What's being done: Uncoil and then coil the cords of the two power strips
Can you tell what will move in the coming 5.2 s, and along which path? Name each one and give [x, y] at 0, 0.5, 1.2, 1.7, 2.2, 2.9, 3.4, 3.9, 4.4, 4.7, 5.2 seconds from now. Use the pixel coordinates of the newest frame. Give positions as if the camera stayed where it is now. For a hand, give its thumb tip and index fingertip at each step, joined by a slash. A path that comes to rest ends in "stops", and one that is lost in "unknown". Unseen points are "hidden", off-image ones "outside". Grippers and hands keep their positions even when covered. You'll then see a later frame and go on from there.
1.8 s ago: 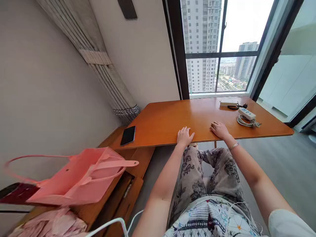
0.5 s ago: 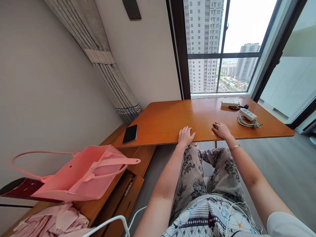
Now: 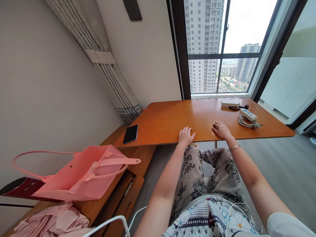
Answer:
white power strip with white cord: [248, 115] [248, 115] [248, 115] [248, 115] [248, 115] [248, 115] [245, 115] [230, 113] [210, 110] [210, 108] [226, 111]
right hand: [212, 128]/[212, 126] [212, 128]/[212, 126] [212, 128]/[212, 126] [213, 128]/[213, 126] [238, 113]/[239, 110] [247, 119]/[251, 117] [243, 121]/[248, 118] unknown

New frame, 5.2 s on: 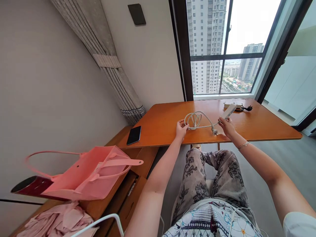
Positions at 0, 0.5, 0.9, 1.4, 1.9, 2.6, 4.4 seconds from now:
white power strip with white cord: [229, 112] [229, 112] [237, 112] [288, 116] [281, 121] [251, 114] [270, 120]
left hand: [188, 124]/[184, 120] [190, 126]/[189, 114] [185, 118]/[184, 123] unknown
right hand: [219, 117]/[224, 117] [219, 120]/[224, 118] [227, 119]/[232, 118] [271, 115]/[274, 116] [269, 118]/[271, 120] [243, 113]/[243, 116] unknown

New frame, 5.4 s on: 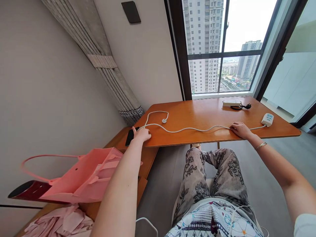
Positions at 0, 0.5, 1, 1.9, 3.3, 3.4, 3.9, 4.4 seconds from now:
cream power strip with black cord: [232, 104] [232, 104] [232, 104] [232, 104] [224, 107] [219, 107] [210, 111] [210, 111]
left hand: [149, 135]/[150, 134] [175, 130]/[180, 126] [174, 126]/[174, 128] [174, 124]/[175, 125] [187, 125]/[188, 124] [190, 123]/[191, 121] [205, 116]/[203, 117] [204, 123]/[201, 118]
right hand: [230, 128]/[229, 129] [230, 127]/[228, 128] [229, 126]/[227, 123] [234, 115]/[236, 115] [224, 112]/[225, 113] [219, 112]/[220, 114] [207, 115]/[205, 118] [207, 115]/[211, 114]

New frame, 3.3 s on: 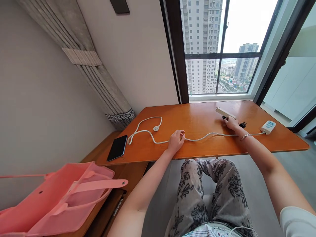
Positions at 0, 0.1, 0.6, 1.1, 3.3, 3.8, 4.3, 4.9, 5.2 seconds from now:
cream power strip with black cord: [225, 113] [220, 114] [210, 120] [209, 119] [292, 137] [281, 133] [278, 134] stops
left hand: [184, 135]/[185, 133] [188, 132]/[189, 130] [204, 125]/[203, 125] [203, 133]/[200, 127] [147, 127]/[144, 125] [158, 122]/[154, 122] [164, 135]/[162, 138] [167, 140]/[166, 141] [161, 136]/[161, 133]
right hand: [224, 119]/[225, 120] [220, 119]/[220, 121] [206, 123]/[205, 127] [206, 122]/[211, 121] unknown

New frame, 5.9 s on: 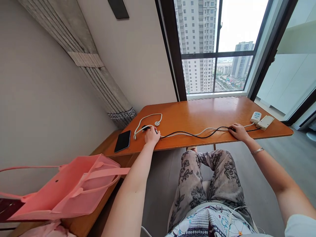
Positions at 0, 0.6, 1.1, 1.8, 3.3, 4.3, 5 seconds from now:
left hand: [158, 131]/[156, 130] [192, 135]/[193, 131] [187, 135]/[186, 135] [183, 132]/[184, 131] [179, 131]/[180, 133] [179, 135]/[181, 132] [178, 128]/[179, 125]
right hand: [228, 129]/[227, 129] [230, 129]/[226, 127] [230, 129]/[227, 128] [230, 128]/[228, 127] [229, 129]/[229, 128] [206, 131]/[204, 129] [197, 114]/[200, 117]

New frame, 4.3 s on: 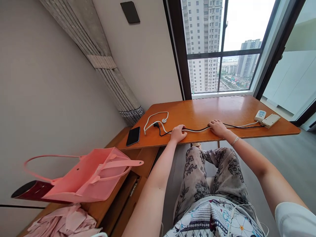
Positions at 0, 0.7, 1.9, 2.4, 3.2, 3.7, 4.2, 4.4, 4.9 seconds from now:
white power strip with white cord: [260, 116] [255, 117] [226, 120] [222, 121] [206, 128] [198, 132] [196, 120] [194, 121] [209, 136]
cream power strip with black cord: [271, 120] [268, 120] [234, 124] [232, 124] [209, 133] [186, 144] [186, 141] [188, 138] [198, 150]
left hand: [184, 132]/[186, 128] [184, 125]/[184, 122] [198, 121]/[198, 120] [209, 116]/[204, 112] [198, 113]/[199, 116] [194, 115]/[192, 119] [174, 101]/[176, 104] [181, 104]/[182, 107] [193, 120]/[207, 123]
right hand: [210, 128]/[208, 126] [202, 111]/[205, 114] unknown

